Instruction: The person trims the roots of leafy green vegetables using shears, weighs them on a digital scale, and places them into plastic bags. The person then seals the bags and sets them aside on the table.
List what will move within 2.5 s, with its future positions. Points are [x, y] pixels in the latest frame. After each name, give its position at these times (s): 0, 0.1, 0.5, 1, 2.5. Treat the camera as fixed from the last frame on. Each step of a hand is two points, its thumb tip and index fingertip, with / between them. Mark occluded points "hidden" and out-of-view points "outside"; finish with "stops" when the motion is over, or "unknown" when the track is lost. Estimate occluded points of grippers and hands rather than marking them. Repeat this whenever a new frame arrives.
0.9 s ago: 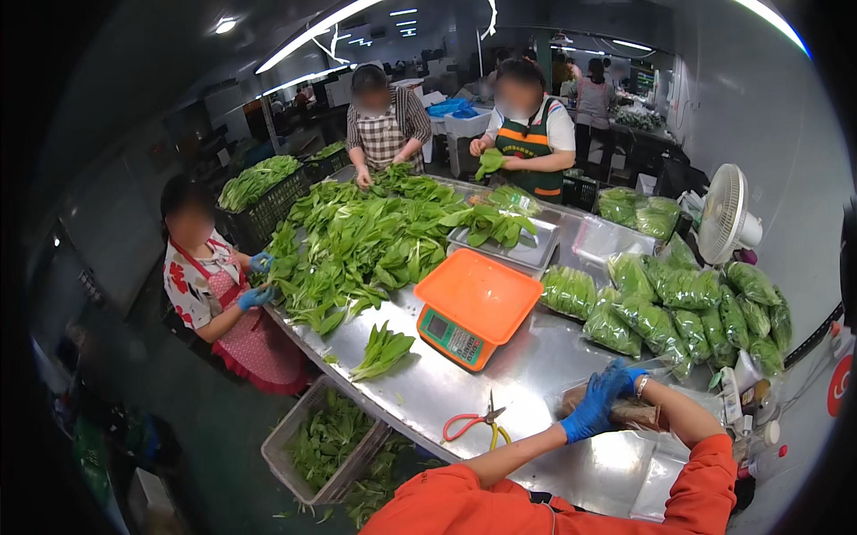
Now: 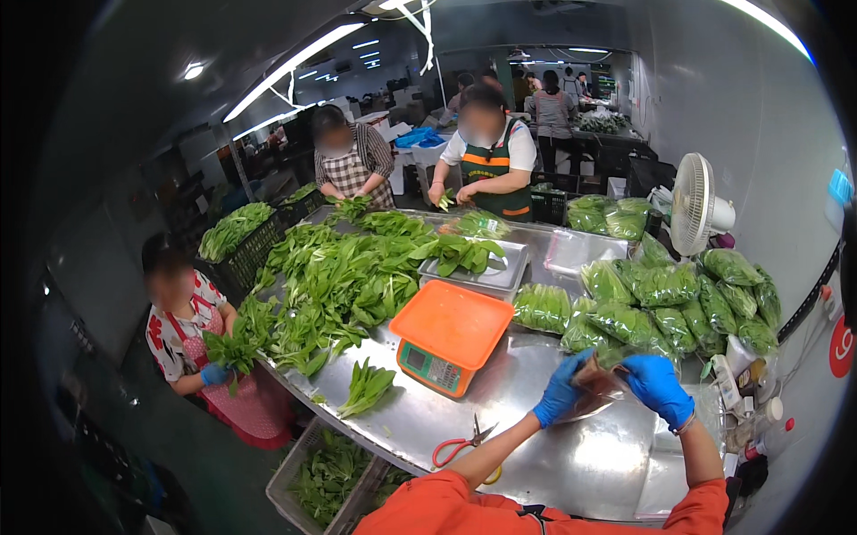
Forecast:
plastic bag of leafy greens: [593, 388] [593, 390] [587, 403] [582, 411] [594, 420]
brown flexible packing sheet: [593, 380] [593, 387] [583, 403] [582, 407] [722, 398]
left hand: [589, 382]/[587, 355] [585, 381]/[584, 357] [577, 389]/[580, 374] [574, 386]/[579, 376] [574, 400]/[579, 388]
right hand: [620, 378]/[620, 374] [618, 377]/[619, 372] [608, 393]/[613, 395] [614, 395]/[614, 394] [691, 453]/[694, 440]

